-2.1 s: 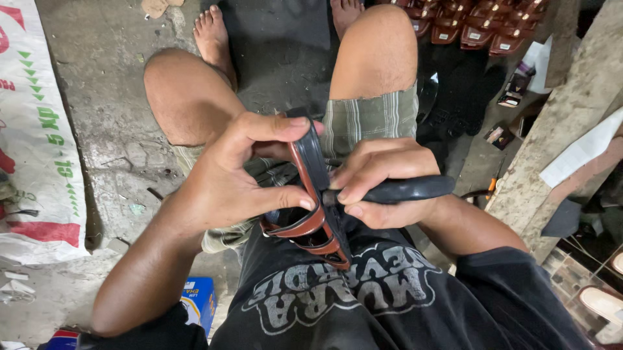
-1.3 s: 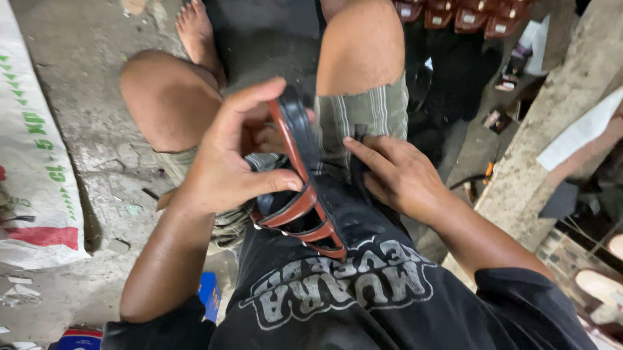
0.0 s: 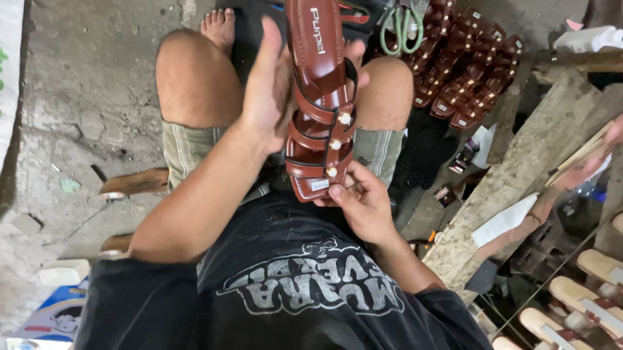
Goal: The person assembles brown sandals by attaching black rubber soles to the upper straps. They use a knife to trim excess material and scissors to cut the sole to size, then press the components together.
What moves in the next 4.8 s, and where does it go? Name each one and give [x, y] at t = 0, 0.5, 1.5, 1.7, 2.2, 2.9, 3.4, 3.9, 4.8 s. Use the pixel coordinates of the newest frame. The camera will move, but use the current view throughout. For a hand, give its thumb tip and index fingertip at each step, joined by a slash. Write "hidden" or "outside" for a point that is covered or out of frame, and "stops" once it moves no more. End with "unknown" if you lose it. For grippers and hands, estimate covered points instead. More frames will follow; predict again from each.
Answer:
brown strappy sandal: [319, 102] [429, 105] [444, 63] stops
green-handled scissors: [401, 21] [401, 21] [401, 21] [401, 21] [401, 21] [392, 8] outside [429, 100] [375, 170]
black rubber sole: hidden outside outside outside outside outside outside [269, 109] [310, 173]
left hand: [258, 20]/[334, 30] [432, 89]/[406, 24] [461, 107]/[471, 80] [461, 86]/[471, 60] outside outside outside [261, 118]/[250, 83] [319, 201]/[321, 161]
right hand: [336, 186]/[329, 162] [363, 189]/[429, 111] [406, 74]/[457, 68] [409, 84]/[450, 83] [379, 147]/[396, 138] [388, 37]/[407, 21] [397, 24]/outside [393, 104]/[407, 78] [364, 194]/[374, 145]

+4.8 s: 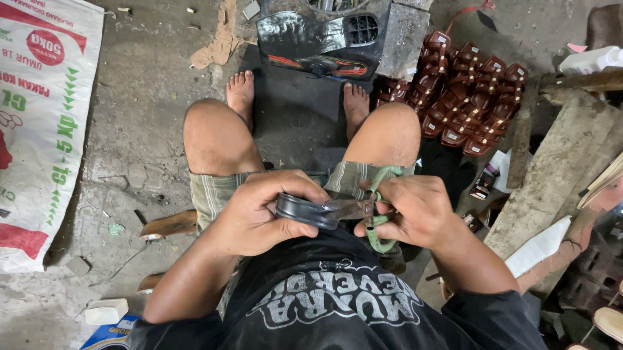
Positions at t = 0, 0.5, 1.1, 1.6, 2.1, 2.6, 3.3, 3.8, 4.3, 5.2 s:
green-handled scissors: [368, 208] [404, 195] [387, 220] [402, 212] [387, 221] [389, 219] [370, 205] [384, 215] [383, 186] [366, 202]
black rubber sole: [307, 211] [311, 211] [337, 219] [319, 214] [315, 214] [148, 80] [248, 132] [245, 144] [283, 134] [303, 188]
left hand: [317, 237]/[319, 199] [321, 245]/[330, 210] [332, 257]/[343, 219] [319, 247]/[338, 215] [331, 255]/[340, 218] [232, 147]/[220, 117] [317, 215]/[313, 185] [317, 230]/[313, 200] [262, 142]/[233, 96] [311, 197]/[313, 184]
right hand: [363, 231]/[370, 184] [392, 220]/[409, 182] [380, 248]/[383, 194] [391, 236]/[406, 194] [385, 242]/[398, 203] [374, 234]/[378, 190] [356, 233]/[370, 189] [377, 248]/[392, 206] [353, 205]/[361, 184] [354, 226]/[373, 190]

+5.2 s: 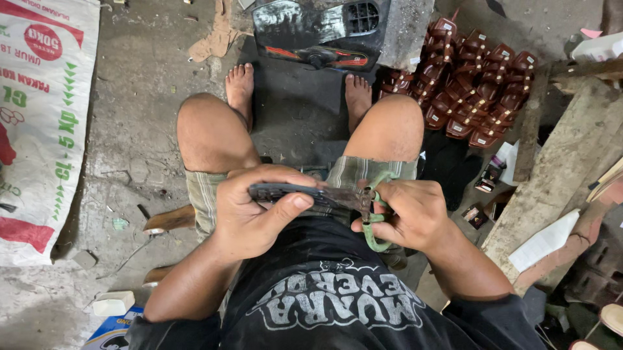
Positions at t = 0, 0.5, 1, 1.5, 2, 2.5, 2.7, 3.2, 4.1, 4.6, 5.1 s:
green-handled scissors: [364, 201] [389, 210] [393, 221] [432, 70] [411, 47] [414, 53] stops
black rubber sole: [290, 194] [300, 206] [291, 209] [294, 176] [297, 136] outside outside outside outside [365, 160] [372, 166]
left hand: [307, 196]/[309, 183] [319, 213]/[315, 199] [330, 231]/[325, 214] [291, 170]/[304, 147] [258, 142]/[266, 107] outside outside [319, 9]/outside outside [333, 154]/[334, 149] [379, 171]/[383, 129]
right hand: [353, 225]/[373, 187] [378, 235]/[396, 197] [389, 246]/[399, 200] [426, 82]/[442, 73] [410, 56]/[420, 46] [378, 14]/outside outside outside outside outside outside

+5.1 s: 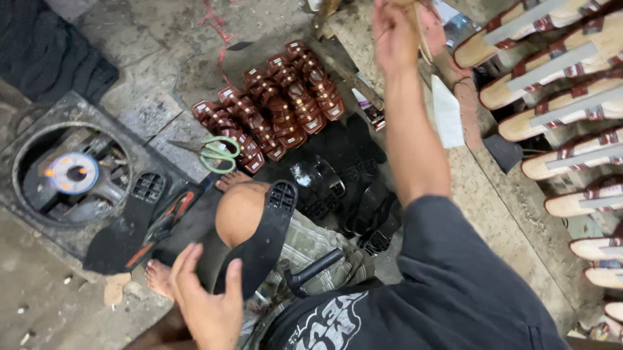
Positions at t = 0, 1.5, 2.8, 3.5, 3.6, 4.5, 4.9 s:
black rubber sole: [263, 241] [263, 241] [294, 204] [277, 295] [272, 297] [261, 310] [265, 318]
brown strappy sandal upper: hidden [8, 212] [223, 323] [205, 343] outside [214, 341] [210, 334]
left hand: [238, 263]/[202, 247] [155, 250]/[122, 238] [195, 315]/[178, 295] outside/[182, 320] outside/[183, 323] outside/[187, 330] outside/[195, 330]
right hand: outside [1, 205]/outside [281, 185]/[288, 185] [254, 301]/[244, 284] [250, 303]/[240, 285] [253, 309]/[239, 292] [256, 314]/[231, 299]

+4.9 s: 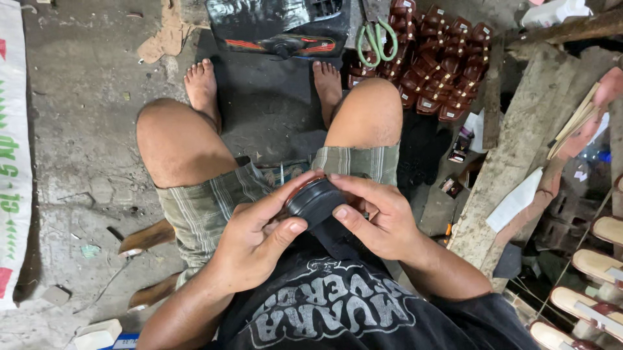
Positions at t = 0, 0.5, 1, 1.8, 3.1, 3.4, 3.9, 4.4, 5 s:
black rubber sole: [323, 216] [308, 214] [324, 176] [358, 167] [357, 190] [340, 189] [282, 153] [315, 152] [290, 164]
brown strappy sandal upper: [307, 187] [303, 180] [330, 146] [347, 141] [348, 169] [348, 167] [288, 181] [313, 169] [288, 176]
left hand: [306, 223]/[312, 172] [321, 214]/[296, 156] [253, 173]/[232, 148] [349, 195]/[331, 184] [344, 195]/[341, 173] [331, 194]/[326, 172] [216, 154]/[214, 146] [308, 184]/[301, 156] [338, 172]/[333, 163]
right hand: [341, 210]/[335, 178] [327, 212]/[320, 177] [372, 181]/[386, 173] [367, 157]/[375, 129] [376, 195]/[386, 178] [392, 172]/[396, 162] [354, 195]/[354, 148] [357, 164]/[360, 143] [347, 174]/[351, 152]

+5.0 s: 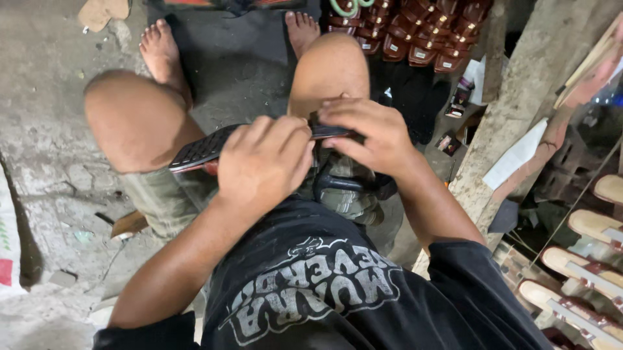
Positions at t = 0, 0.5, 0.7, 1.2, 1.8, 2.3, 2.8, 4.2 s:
black rubber sole: [258, 141] [280, 132] [284, 130] [310, 125] [384, 160] [341, 156] [310, 149] hidden
brown strappy sandal upper: [255, 156] [279, 144] [279, 144] [305, 144] [381, 177] [351, 176] [313, 164] [266, 139]
left hand: [311, 146]/[303, 136] [304, 145]/[294, 137] [302, 142]/[291, 134] [316, 137]/[303, 122] [349, 233]/[339, 197] [318, 210]/[287, 174] [322, 165]/[297, 146] [234, 115]/[248, 92]
right hand: [324, 145]/[326, 120] [335, 144]/[331, 121] [339, 143]/[330, 117] [362, 129]/[357, 103] [369, 239]/[368, 198] [356, 193]/[352, 134] [326, 159]/[325, 144] [306, 152]/[300, 149]

